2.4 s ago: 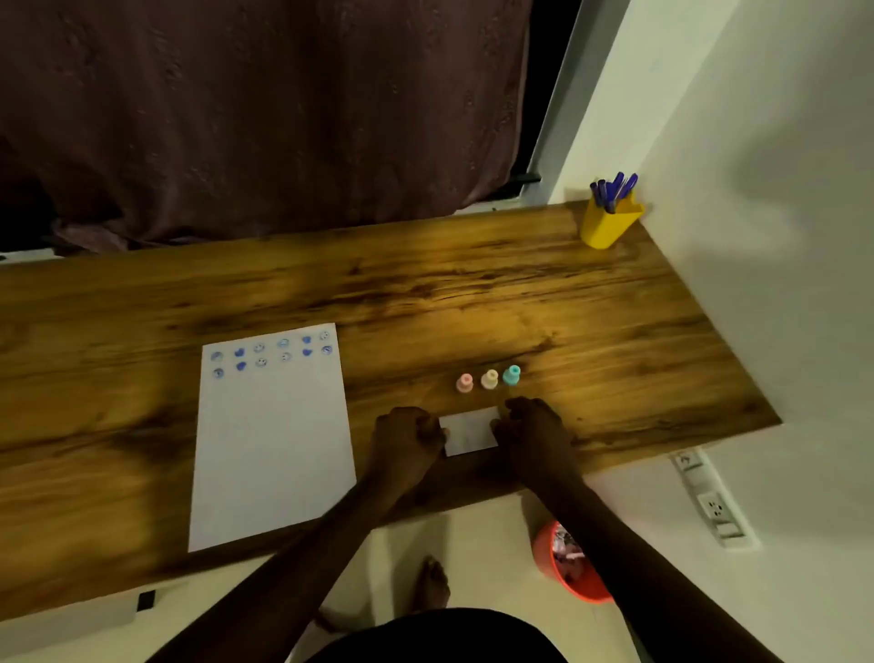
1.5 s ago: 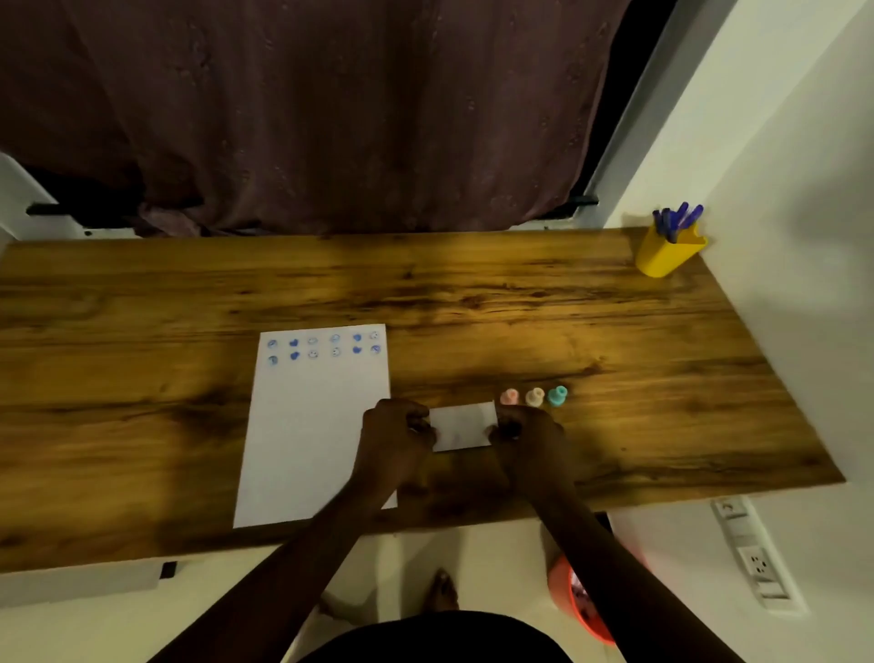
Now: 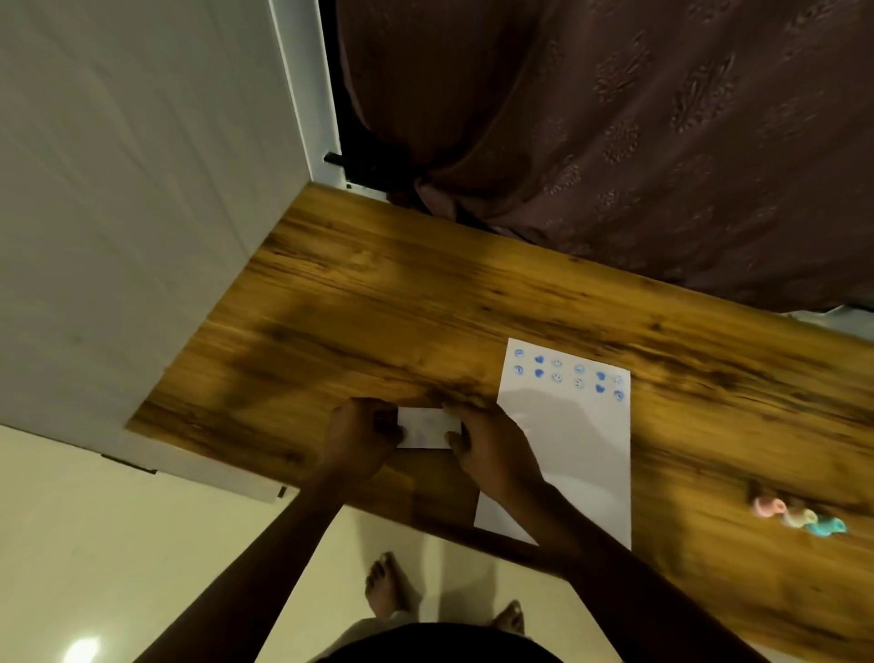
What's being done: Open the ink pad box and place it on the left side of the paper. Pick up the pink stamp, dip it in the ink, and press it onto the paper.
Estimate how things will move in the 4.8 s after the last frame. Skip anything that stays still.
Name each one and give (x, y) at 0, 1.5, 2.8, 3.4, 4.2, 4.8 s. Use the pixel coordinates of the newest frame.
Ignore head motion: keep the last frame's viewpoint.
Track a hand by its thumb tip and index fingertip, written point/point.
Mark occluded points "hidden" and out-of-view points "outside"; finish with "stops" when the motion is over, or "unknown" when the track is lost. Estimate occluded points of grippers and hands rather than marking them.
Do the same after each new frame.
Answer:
ink pad box with white lid: (427, 428) (427, 412) (437, 413) stops
pink stamp: (769, 507) (769, 507) (769, 507) (768, 509) (708, 471) (543, 419)
pink stamp cap: hidden hidden hidden hidden (720, 474) (491, 410)
left hand: (400, 428)/(391, 422) (402, 445)/(402, 401) (584, 442)/(576, 410) (711, 515)/(700, 483) (717, 487)/(738, 453) (499, 421)/(495, 411)
right hand: (443, 431)/(447, 399) (453, 384)/(445, 378) (641, 430)/(634, 411) (793, 518)/(785, 503) (742, 461)/(726, 483) (550, 425)/(546, 410)

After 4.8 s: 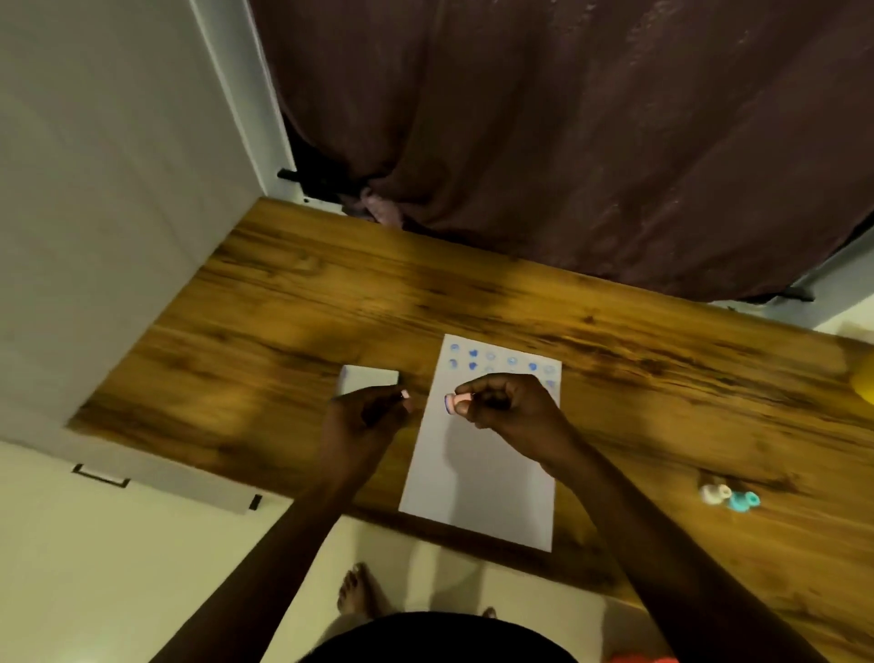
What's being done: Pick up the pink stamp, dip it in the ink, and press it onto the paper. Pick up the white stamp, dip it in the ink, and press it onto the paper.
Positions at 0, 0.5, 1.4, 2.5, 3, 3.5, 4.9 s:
pink stamp: (457, 403) (369, 419) (377, 414) (451, 374) (469, 361) (494, 409) (659, 441)
pink stamp cap: (404, 395) (295, 392) (337, 373) (363, 370) (386, 371) (479, 404) hidden
left hand: (411, 405)/(410, 396) (299, 402)/(301, 392) (339, 379)/(341, 371) (365, 378)/(366, 367) (388, 381)/(391, 368) (477, 419)/(483, 374) (599, 469)/(603, 451)
right hand: (453, 404)/(454, 392) (361, 416)/(368, 407) (369, 413)/(377, 403) (439, 377)/(455, 367) (466, 354)/(471, 366) (494, 408)/(492, 397) (662, 441)/(659, 441)

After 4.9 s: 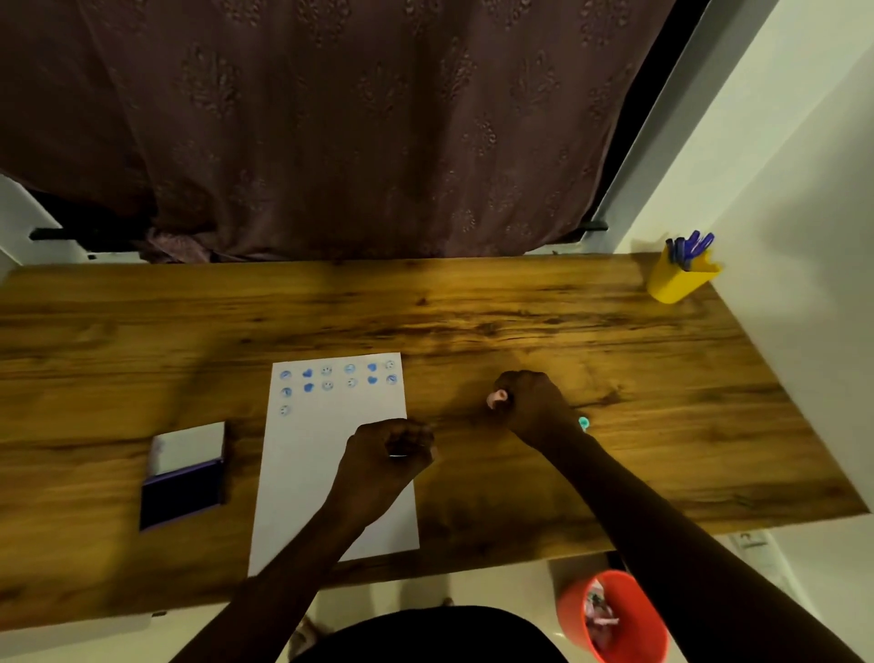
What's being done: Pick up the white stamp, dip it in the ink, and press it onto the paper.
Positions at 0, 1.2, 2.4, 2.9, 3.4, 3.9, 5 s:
white stamp: hidden (536, 429) (178, 490) (155, 504) (154, 503) (301, 401) (302, 402)
white stamp cap: hidden hidden (48, 499) (37, 498) (55, 481) (150, 470) (179, 452)
left hand: (433, 451)/(433, 433) (479, 455)/(478, 436) (60, 507)/(51, 490) (44, 510)/(40, 489) (67, 490)/(58, 472) (148, 486)/(150, 467) (181, 463)/(182, 445)
right hand: (497, 400)/(496, 400) (533, 427)/(532, 421) (174, 493)/(184, 477) (165, 508)/(173, 491) (155, 511)/(162, 481) (296, 403)/(310, 396) (294, 404)/(312, 391)

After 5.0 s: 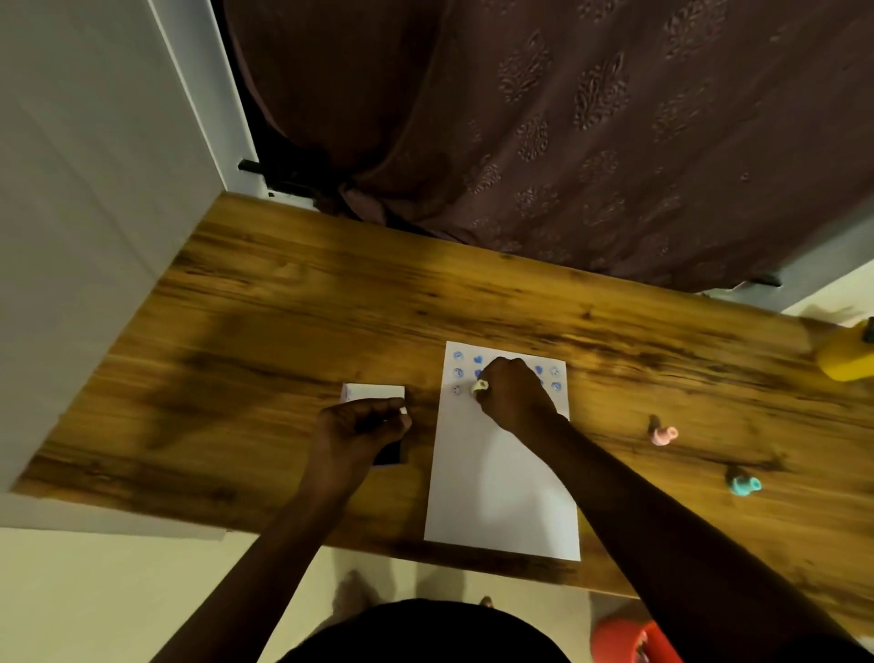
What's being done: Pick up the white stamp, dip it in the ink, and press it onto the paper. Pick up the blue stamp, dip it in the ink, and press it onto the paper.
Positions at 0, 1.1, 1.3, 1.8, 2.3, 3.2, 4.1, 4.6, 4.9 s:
white stamp: (479, 388) (581, 453) (597, 460) (639, 469) (695, 473) (671, 462) stops
blue stamp: (744, 485) (744, 485) (744, 485) (744, 485) (744, 485) hidden (631, 462) (522, 437) (433, 437)
white stamp cap: (403, 411) (574, 448) (591, 455) (638, 467) hidden hidden hidden hidden hidden
blue stamp cap: hidden hidden hidden hidden hidden hidden (654, 465) (483, 426) (357, 411)
left hand: (406, 423)/(403, 405) (570, 456)/(584, 422) (584, 466)/(597, 433) (630, 475)/(652, 449) (675, 489)/(657, 437) (665, 476)/(664, 449) (659, 476)/(667, 447) (485, 438)/(484, 426) (360, 423)/(361, 414)
right hand: (474, 388)/(486, 379) (593, 455)/(580, 442) (609, 459)/(595, 447) (657, 470)/(635, 462) (695, 468)/(712, 490) (716, 475)/(719, 455) (664, 457)/(655, 461) (534, 449)/(534, 428) (425, 447)/(431, 435)

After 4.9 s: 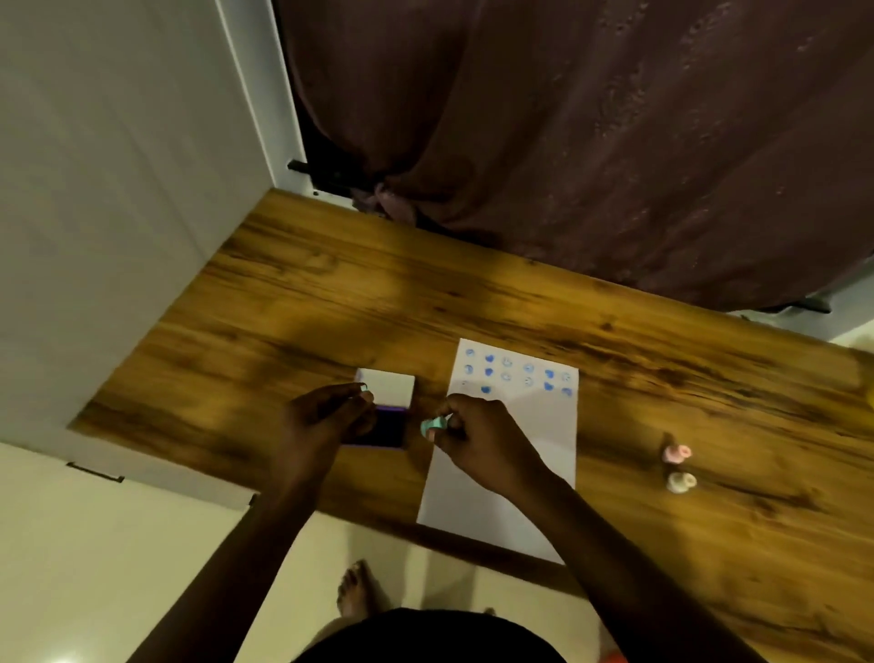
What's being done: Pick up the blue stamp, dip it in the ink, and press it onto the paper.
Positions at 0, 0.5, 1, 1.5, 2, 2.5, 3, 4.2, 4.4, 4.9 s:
blue stamp: (436, 425) (394, 432) (390, 435) (421, 402) (513, 389) (506, 389) (510, 387) (639, 499) (654, 512) (698, 522)
blue stamp cap: (363, 388) (321, 385) (339, 380) (375, 388) (411, 404) (418, 399) (433, 395) (633, 497) (652, 511) hidden
left hand: (365, 400)/(367, 392) (323, 396)/(327, 391) (335, 389)/(341, 380) (373, 400)/(375, 388) (414, 417)/(417, 397) (416, 409)/(419, 396) (432, 404)/(435, 395) (630, 509)/(639, 480) (651, 523)/(664, 494) (653, 522)/(659, 498)
right hand: (424, 430)/(432, 420) (386, 439)/(390, 408) (383, 436)/(388, 407) (407, 405)/(417, 402) (508, 388)/(519, 380) (500, 395)/(512, 384) (500, 384)/(518, 382) (654, 512)/(645, 490) (674, 518)/(660, 510) (699, 523)/(707, 523)

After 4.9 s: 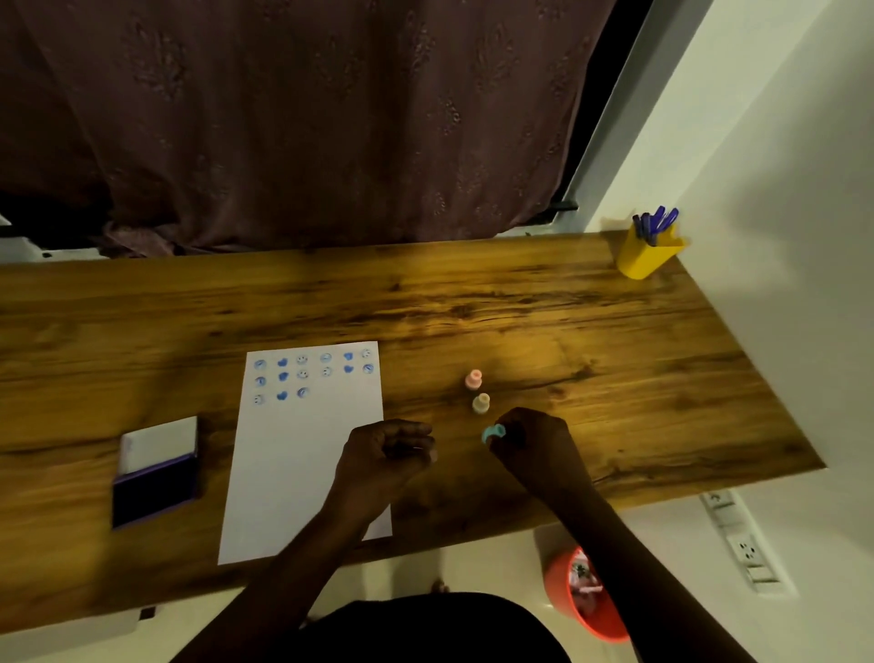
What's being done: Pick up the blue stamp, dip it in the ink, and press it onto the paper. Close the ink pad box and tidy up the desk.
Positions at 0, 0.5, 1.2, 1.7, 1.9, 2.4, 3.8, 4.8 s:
ink pad box with white lid: (157, 470) (157, 470) (157, 470) (157, 470) (157, 470) (156, 468) (151, 492) (155, 488)
left hand: (435, 456)/(434, 432) (438, 451)/(435, 431) (367, 443)/(362, 421) (196, 467)/(190, 454) (127, 479)/(122, 465) (107, 485)/(109, 474) (95, 508)/(93, 499) (121, 504)/(107, 489)
right hand: (489, 435)/(498, 430) (490, 438)/(492, 427) (442, 421)/(446, 411) (268, 435)/(273, 424) (216, 442)/(220, 438) (185, 439)/(192, 436) (198, 480)/(189, 459) (193, 468)/(192, 456)

